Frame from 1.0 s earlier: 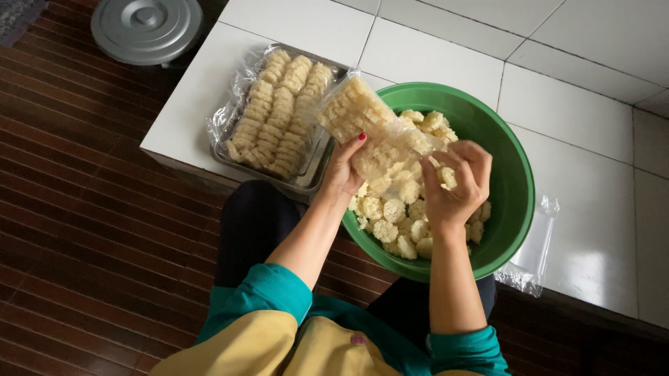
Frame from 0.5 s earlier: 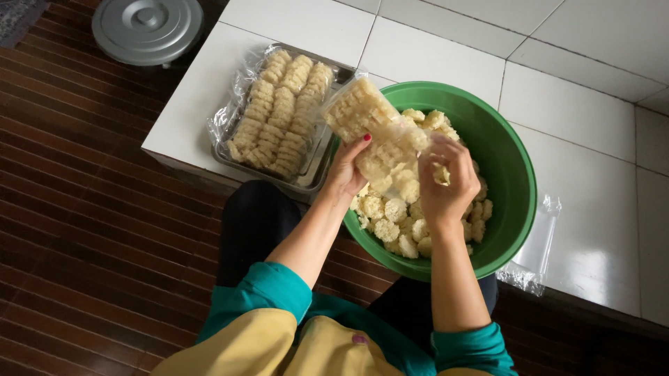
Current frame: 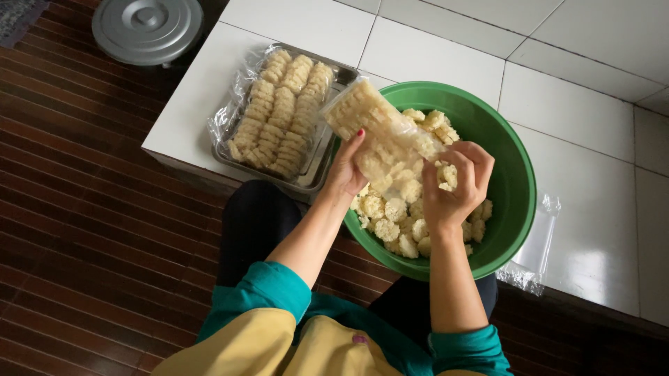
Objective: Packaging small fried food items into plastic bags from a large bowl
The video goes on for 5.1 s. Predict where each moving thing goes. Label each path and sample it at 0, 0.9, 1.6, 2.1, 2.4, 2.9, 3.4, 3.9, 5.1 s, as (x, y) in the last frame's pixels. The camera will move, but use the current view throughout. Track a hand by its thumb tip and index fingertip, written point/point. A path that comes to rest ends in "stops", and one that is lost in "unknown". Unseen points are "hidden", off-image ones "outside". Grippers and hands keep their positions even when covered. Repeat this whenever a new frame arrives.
clear plastic bag of round crackers: (374, 133) (384, 138) (413, 156) (406, 157) (408, 165) (420, 160) (423, 178) (425, 196) (417, 196)
left hand: (366, 130)/(365, 121) (363, 133)/(376, 127) (380, 165)/(395, 166) (428, 181)/(409, 128) (403, 166)/(400, 165) (405, 119)/(407, 129) (407, 136)/(413, 143) (427, 207)/(422, 116) (426, 219)/(447, 170)
right hand: (429, 154)/(440, 155) (434, 150)/(441, 148) (454, 137)/(449, 131) (442, 131)/(436, 128) (465, 144)/(438, 148) (481, 146)/(481, 154) (474, 175)/(479, 180) (471, 194)/(481, 196) (448, 166)/(461, 152)

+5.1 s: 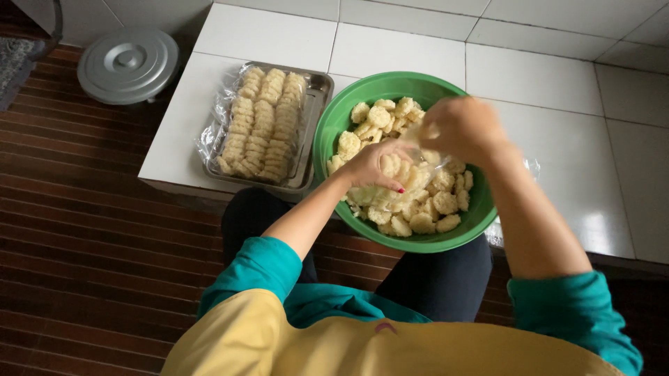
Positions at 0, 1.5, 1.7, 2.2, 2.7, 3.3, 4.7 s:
clear plastic bag of round crackers: (393, 175) (395, 175) (395, 174) (397, 181) (396, 177) (407, 157) (338, 187)
left hand: (405, 194)/(415, 147) (402, 184)/(410, 161) (404, 179)/(410, 158) (407, 165)/(409, 170) (398, 152)/(405, 151) (413, 132)/(421, 130) (290, 158)/(287, 156)
right hand: (414, 142)/(424, 128) (514, 156)/(511, 159) (643, 256)/(634, 257) (516, 239)/(531, 214) (409, 156)/(417, 160) (442, 138)/(434, 121) (365, 209)/(374, 185)

